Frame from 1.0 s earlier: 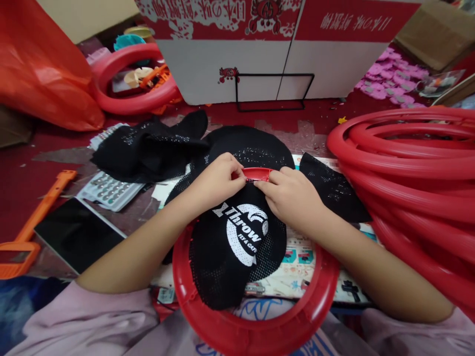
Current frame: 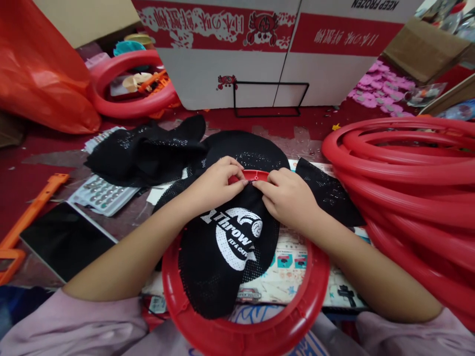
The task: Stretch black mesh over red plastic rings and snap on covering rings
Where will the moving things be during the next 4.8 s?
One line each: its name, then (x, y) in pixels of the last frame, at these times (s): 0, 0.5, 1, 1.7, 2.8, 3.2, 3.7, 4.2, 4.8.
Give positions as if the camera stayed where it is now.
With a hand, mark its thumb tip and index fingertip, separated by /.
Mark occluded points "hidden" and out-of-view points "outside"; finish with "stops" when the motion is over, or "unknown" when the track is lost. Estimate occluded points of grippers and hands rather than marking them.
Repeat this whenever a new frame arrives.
left hand: (245, 182)/(244, 187) (247, 179)/(243, 186) (249, 179)/(244, 185) (239, 186)/(235, 190) (245, 181)/(243, 185) (245, 180)/(243, 185) (245, 182)/(239, 187) (237, 185)/(239, 167) (246, 182)/(244, 189)
right hand: (262, 190)/(256, 187) (264, 188)/(255, 183) (266, 186)/(258, 183) (260, 202)/(250, 196) (264, 193)/(254, 188) (263, 192)/(255, 187) (266, 196)/(261, 193) (270, 196)/(265, 197) (266, 195)/(253, 191)

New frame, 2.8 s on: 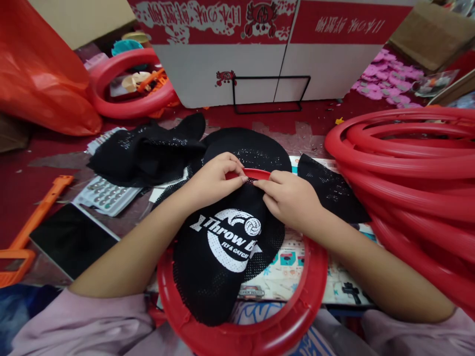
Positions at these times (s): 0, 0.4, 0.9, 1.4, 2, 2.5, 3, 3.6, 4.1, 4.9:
left hand: (246, 178)/(244, 183) (245, 178)/(243, 183) (245, 179)/(239, 185) (238, 183)/(239, 165) (246, 180)/(244, 187) (248, 177)/(245, 182) (243, 180)/(241, 183) (235, 184)/(232, 168) (247, 182)/(247, 186) (246, 179)/(246, 182)
right hand: (265, 190)/(255, 185) (264, 189)/(256, 185) (267, 194)/(262, 190) (271, 193)/(266, 194) (267, 192)/(253, 188) (265, 190)/(257, 185) (263, 202)/(255, 196) (270, 192)/(257, 197) (266, 192)/(252, 188) (264, 191)/(260, 188)

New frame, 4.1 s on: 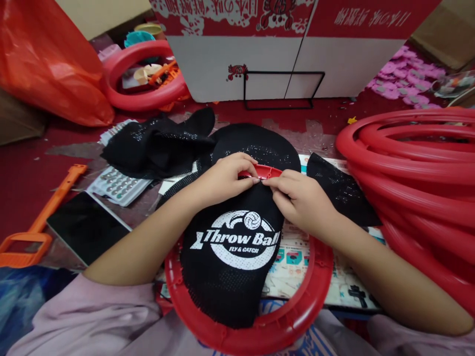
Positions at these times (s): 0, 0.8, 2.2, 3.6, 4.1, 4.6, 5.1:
red plastic ring: (249, 260) (250, 261) (278, 255) (280, 260) (283, 261) (290, 258) (290, 259)
black mesh with Throw Ball logo: (236, 245) (237, 245) (273, 256) (273, 255) (277, 254) (282, 254) (283, 255)
left hand: (257, 179)/(257, 182) (256, 176)/(255, 179) (248, 190)/(248, 179) (265, 181)/(261, 185) (273, 177)/(267, 183) (274, 176)/(267, 184) (270, 179)/(266, 185)
right hand: (276, 189)/(262, 185) (274, 189)/(269, 185) (285, 216)/(288, 214) (291, 207)/(280, 200) (299, 206)/(286, 200) (306, 206)/(288, 196) (308, 205)/(290, 196)

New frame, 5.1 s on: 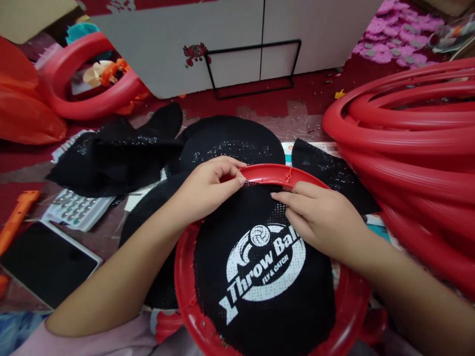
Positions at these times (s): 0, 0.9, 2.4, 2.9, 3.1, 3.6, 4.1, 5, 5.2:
left hand: (244, 179)/(241, 185) (264, 181)/(268, 183) (258, 191)/(270, 178) (258, 192)/(273, 180) (257, 191)/(273, 180) (255, 189)/(269, 179) (242, 187)/(245, 160) (262, 192)/(258, 189) (256, 192)/(255, 190)
right hand: (289, 204)/(270, 194) (283, 201)/(271, 192) (292, 189)/(278, 184) (289, 182)/(279, 179) (289, 182)/(280, 181) (288, 192)/(277, 184) (291, 202)/(280, 198) (290, 201)/(271, 203) (289, 210)/(270, 214)

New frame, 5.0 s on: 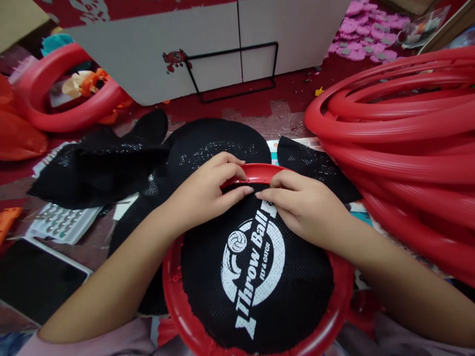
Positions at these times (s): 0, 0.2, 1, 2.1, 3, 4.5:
left hand: (248, 189)/(244, 187) (242, 190)/(241, 188) (241, 174)/(232, 185) (240, 178)/(232, 187) (239, 182)/(246, 170) (245, 181)/(239, 187)
right hand: (274, 195)/(257, 199) (270, 203)/(255, 209) (274, 189)/(261, 190) (271, 179)/(263, 182) (277, 208)/(267, 203) (275, 187)/(277, 193)

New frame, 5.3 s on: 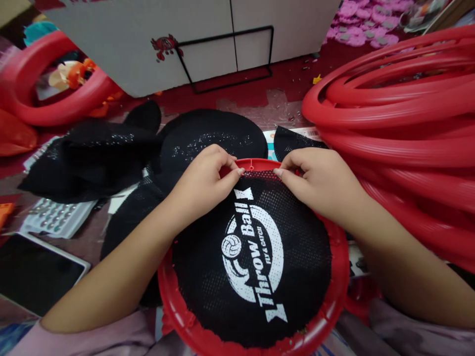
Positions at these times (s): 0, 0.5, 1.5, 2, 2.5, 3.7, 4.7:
left hand: (240, 169)/(236, 177) (240, 170)/(236, 177) (248, 188)/(259, 175) (249, 188)/(259, 175) (243, 185)/(254, 173) stops
right hand: (281, 171)/(283, 179) (279, 168)/(280, 175) (278, 171)/(282, 180) (282, 175)/(283, 181) (290, 190)/(299, 197) (299, 180)/(300, 185) (308, 185)/(308, 191)

